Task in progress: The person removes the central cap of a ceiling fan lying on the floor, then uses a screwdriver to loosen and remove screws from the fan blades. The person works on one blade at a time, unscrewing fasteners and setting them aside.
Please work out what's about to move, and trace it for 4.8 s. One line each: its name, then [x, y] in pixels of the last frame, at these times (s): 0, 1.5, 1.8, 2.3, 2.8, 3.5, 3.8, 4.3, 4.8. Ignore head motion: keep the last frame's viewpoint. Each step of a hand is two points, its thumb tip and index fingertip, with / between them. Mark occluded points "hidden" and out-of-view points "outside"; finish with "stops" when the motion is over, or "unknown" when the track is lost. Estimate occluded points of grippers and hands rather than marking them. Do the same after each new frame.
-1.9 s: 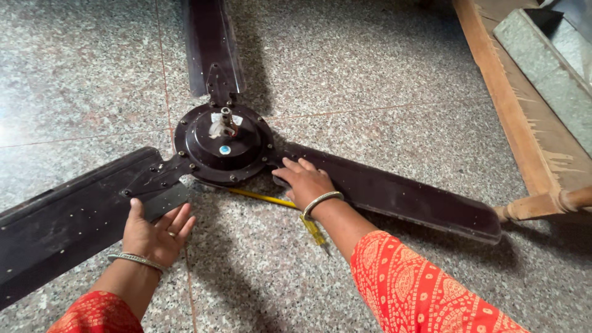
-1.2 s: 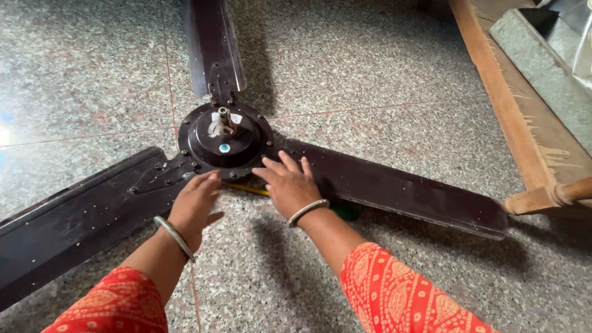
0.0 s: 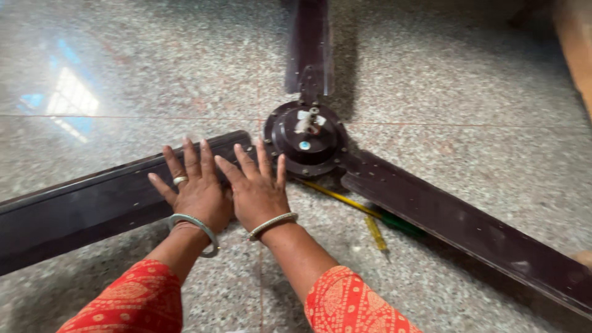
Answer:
long screwdriver with green handle and yellow shaft: [350, 202] [350, 202] [350, 202] [363, 182] [369, 198] [369, 230] [381, 230] hidden [425, 193]
left hand: [229, 183]/[202, 141] [304, 186]/[298, 135] [315, 196]/[312, 146] [312, 204]/[311, 161] [303, 219]/[299, 178] [310, 228]/[314, 193] [309, 217]/[317, 198] [308, 177]/[313, 169] [296, 164]/[303, 150]
right hand: [232, 186]/[218, 157] [328, 187]/[327, 155] [360, 203]/[343, 189] [328, 206]/[320, 200] [344, 214]/[334, 200] [343, 224]/[332, 221] [338, 216]/[324, 207] [397, 166]/[466, 151] [455, 142]/[449, 132]

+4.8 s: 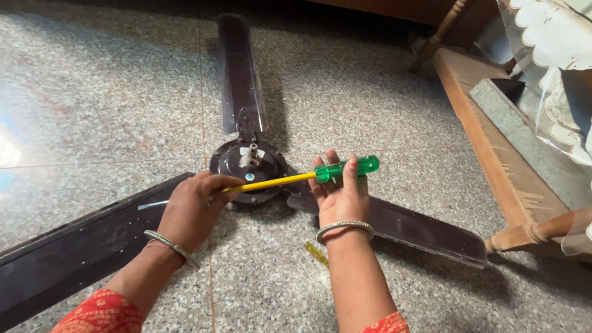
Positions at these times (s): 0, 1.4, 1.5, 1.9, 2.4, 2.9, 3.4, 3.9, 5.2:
long screwdriver with green handle and yellow shaft: [268, 183] [261, 142] [267, 136] [275, 124] [257, 131] [245, 142] [225, 150] [228, 135] [299, 126]
left hand: [235, 194]/[240, 182] [175, 164]/[187, 149] [165, 161]/[183, 153] [177, 154]/[188, 141] [158, 154]/[170, 147] [178, 170]/[181, 158] [139, 162]/[148, 170] [168, 161]/[180, 170] [207, 178]/[226, 181]
right hand: [354, 161]/[352, 154] [349, 184]/[336, 165] [345, 183]/[332, 163] [332, 164]/[321, 145] [308, 160]/[306, 142] [274, 167]/[271, 160] [243, 174]/[243, 172] [279, 167]/[271, 169] [277, 180]/[275, 176]

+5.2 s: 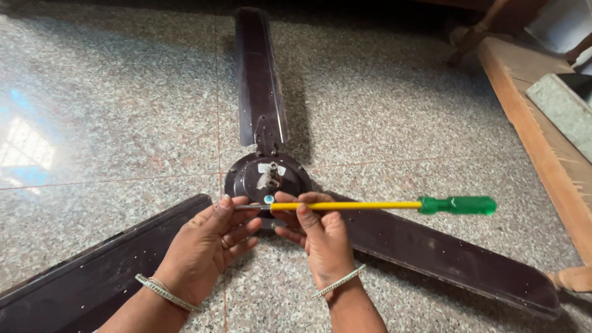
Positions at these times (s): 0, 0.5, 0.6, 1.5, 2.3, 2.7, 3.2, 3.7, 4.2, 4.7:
long screwdriver with green handle and yellow shaft: [359, 205] [393, 170] [386, 152] [284, 138] [268, 140] [259, 139] [256, 142] [236, 149] [234, 145] [216, 129]
left hand: [225, 201]/[246, 203] [217, 252]/[213, 204] [212, 264]/[209, 211] [203, 280]/[205, 221] [206, 281]/[206, 221] [206, 280]/[206, 222] [217, 194]/[202, 154] [256, 148]/[258, 147] [254, 154]/[244, 161] [211, 246]/[211, 202]
right hand: [303, 205]/[301, 199] [325, 177]/[325, 178] [311, 175]/[311, 175] [247, 187]/[252, 185] [241, 188]/[245, 183] [238, 189]/[243, 183] [238, 193]/[241, 187] [249, 198]/[251, 164] [219, 18]/[193, 13] [210, 52]/[201, 94]

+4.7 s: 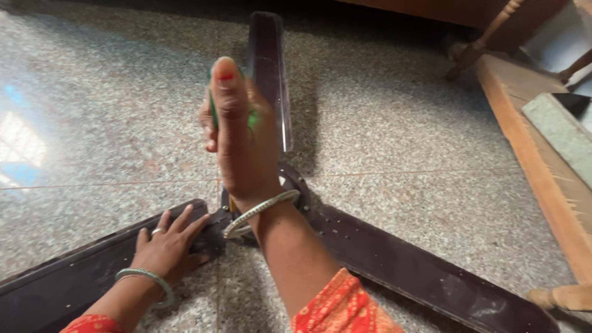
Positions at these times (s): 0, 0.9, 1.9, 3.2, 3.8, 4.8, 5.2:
left hand: [206, 262]/[208, 215] [179, 289]/[194, 216] stops
right hand: [233, 80]/[214, 115] [210, 123]/[200, 141] [213, 118]/[223, 112] [212, 114]/[233, 79] [211, 116]/[232, 84] [223, 113]/[248, 83] [223, 110]/[246, 84]

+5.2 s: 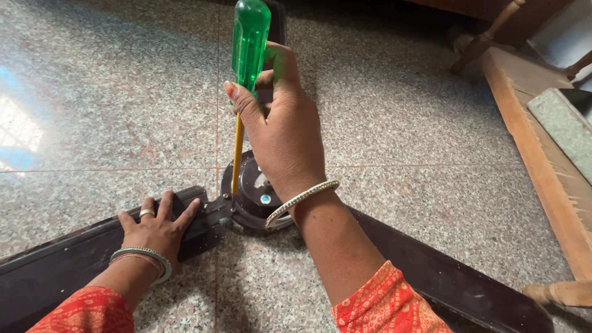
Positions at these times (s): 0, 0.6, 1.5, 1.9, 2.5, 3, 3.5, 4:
right hand: [227, 87]/[253, 59] [205, 96]/[232, 86] [186, 71]/outside [204, 60]/outside [215, 54]/outside [232, 52]/[271, 15] [217, 54]/[265, 25] [214, 59]/[242, 12]

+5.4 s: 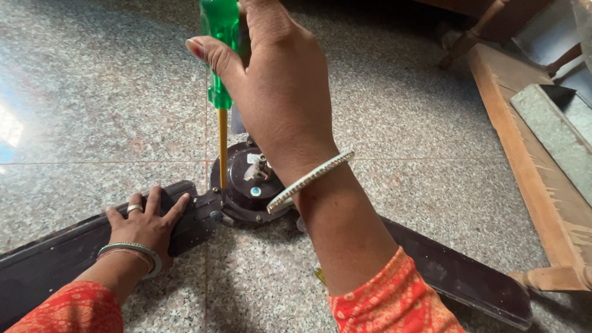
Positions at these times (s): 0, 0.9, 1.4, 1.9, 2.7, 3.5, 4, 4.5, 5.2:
right hand: [194, 38]/outside [191, 41]/outside [213, 45]/outside [229, 64]/outside [195, 52]/outside [201, 43]/outside [190, 35]/outside [193, 47]/[225, 8] [192, 38]/outside

